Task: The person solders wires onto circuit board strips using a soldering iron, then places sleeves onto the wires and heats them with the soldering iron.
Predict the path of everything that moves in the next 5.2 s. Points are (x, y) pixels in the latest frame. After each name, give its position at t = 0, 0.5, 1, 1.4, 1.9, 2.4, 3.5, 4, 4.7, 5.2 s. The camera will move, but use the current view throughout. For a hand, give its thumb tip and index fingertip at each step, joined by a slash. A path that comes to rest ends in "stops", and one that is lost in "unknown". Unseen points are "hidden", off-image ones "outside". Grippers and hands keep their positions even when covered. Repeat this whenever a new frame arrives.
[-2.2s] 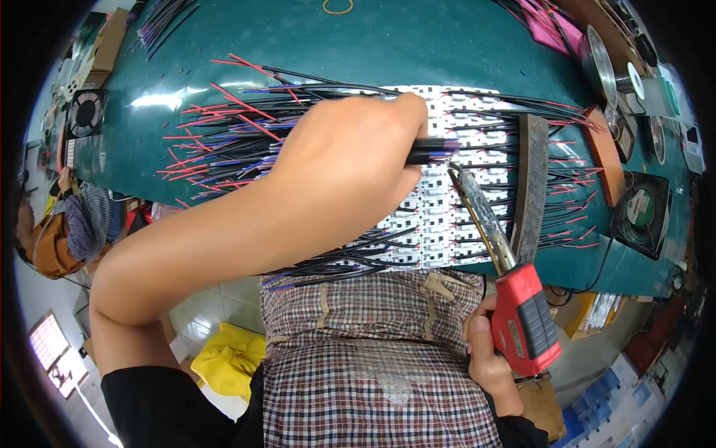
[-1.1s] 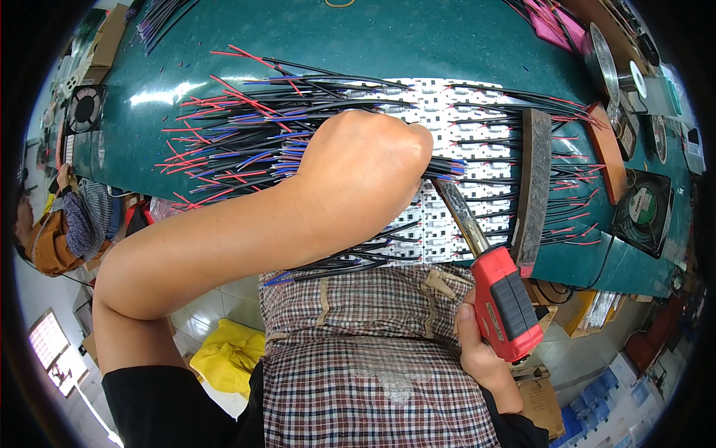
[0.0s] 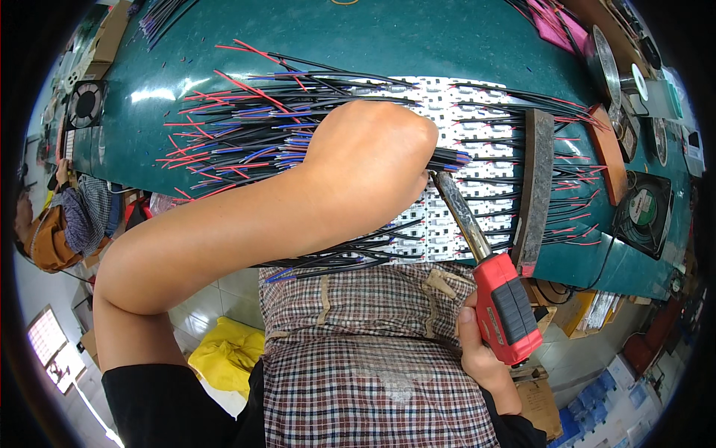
red soldering gun: (496, 277) (511, 281) (500, 274) (489, 271) (513, 281) (521, 286) (498, 288) (490, 278) (495, 288) (489, 285)
bundle of black wires with blue tips: (441, 159) (439, 157) (438, 153) (439, 158) (440, 154) (391, 55) (418, 170) (429, 170) (434, 170) (435, 178)
left hand: (411, 173)/(400, 152) (400, 163)/(394, 154) (410, 164)/(399, 148) (412, 169)/(400, 152) (411, 165)/(401, 147) (391, 75)/(377, 50) (412, 182)/(403, 160) (412, 184)/(398, 170) (412, 184)/(397, 175) (413, 191)/(402, 179)
right hand: (453, 314)/(462, 304) (461, 318)/(467, 307) (455, 311)/(463, 300) (450, 305)/(459, 293) (461, 315)/(467, 308) (468, 320)/(473, 309) (455, 323)/(462, 313) (449, 316)/(458, 304) stops

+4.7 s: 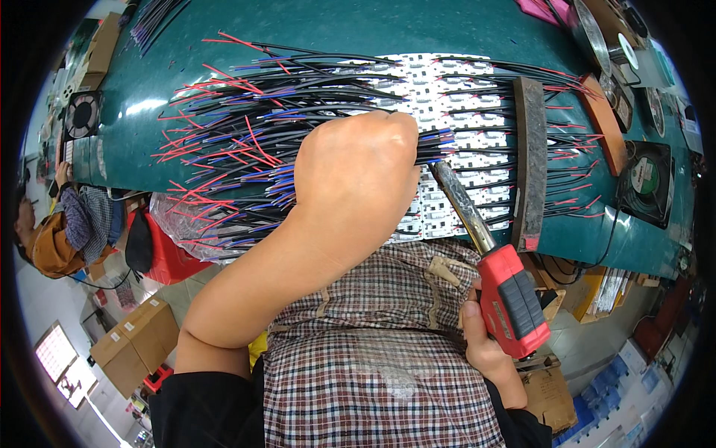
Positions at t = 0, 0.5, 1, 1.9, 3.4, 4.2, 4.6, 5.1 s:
red soldering gun: (500, 268) (493, 265) (508, 274) (511, 290) (496, 275) (519, 282) (525, 293) (502, 292)
bundle of black wires with blue tips: (425, 147) (426, 155) (425, 154) (413, 177) (427, 168) (426, 158) (421, 130) (421, 185)
left hand: (404, 163)/(388, 153) (406, 170)/(393, 157) (406, 169)/(393, 154) (409, 179)/(396, 171) (409, 180)/(396, 168) (414, 175)/(402, 156) (406, 153)/(402, 127) (413, 196)/(396, 187)
right hand: (461, 303)/(470, 293) (456, 302)/(465, 291) (463, 309)/(469, 297) (464, 322)/(472, 310) (460, 308)/(468, 299) (468, 316)/(474, 303) (473, 323)/(478, 308) (460, 325)/(468, 316)

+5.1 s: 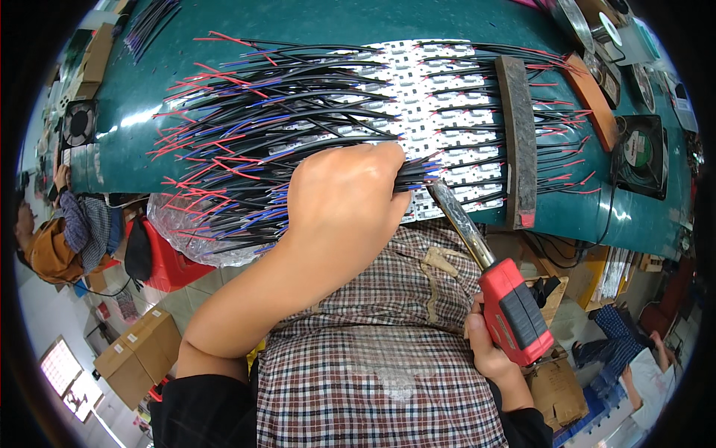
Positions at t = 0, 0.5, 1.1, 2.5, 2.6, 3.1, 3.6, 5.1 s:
red soldering gun: (502, 281) (494, 271) (500, 275) (525, 285) (524, 290) (499, 289) (492, 284) (515, 290)
bundle of black wires with blue tips: (408, 175) (415, 175) (415, 165) (413, 128) (416, 149) (413, 190) (418, 190) (416, 174)
left hand: (401, 186)/(383, 178) (401, 186)/(388, 176) (398, 179)/(386, 170) (392, 138)/(390, 118) (397, 156)/(400, 131) (401, 203)/(391, 190) (403, 205)/(391, 191) (411, 185)/(399, 168)
right hand: (462, 318)/(468, 308) (460, 313)/(466, 298) (462, 315)/(469, 302) (483, 316)/(488, 309) (480, 323)/(485, 313) (459, 326)/(466, 316) (457, 322)/(464, 312) (470, 325)/(476, 308)

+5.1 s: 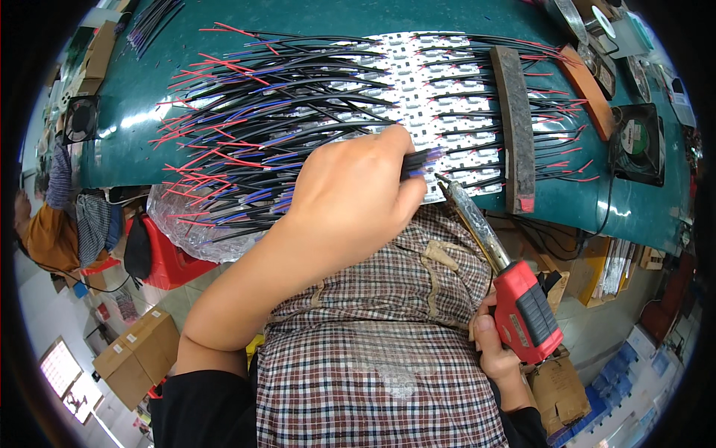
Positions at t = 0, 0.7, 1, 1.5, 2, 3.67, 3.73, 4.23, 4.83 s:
red soldering gun: (516, 282) (538, 269) (520, 284) (502, 293) (496, 289) (495, 297) (494, 296) (489, 295) (501, 301)
bundle of black wires with blue tips: (413, 165) (306, 216) (415, 199) (411, 201) (418, 199) stops
left hand: (408, 176)/(395, 159) (416, 193)/(407, 167) (397, 212)/(389, 194) (402, 212)/(393, 195) (403, 212)/(389, 203) stops
right hand: (471, 320)/(476, 301) (507, 301)/(511, 282) (482, 319)/(489, 297) (467, 331)/(472, 320) (463, 326)/(468, 317) (463, 332)/(471, 317) (463, 331)/(471, 317) (462, 330)/(469, 316) (468, 333)/(475, 322)

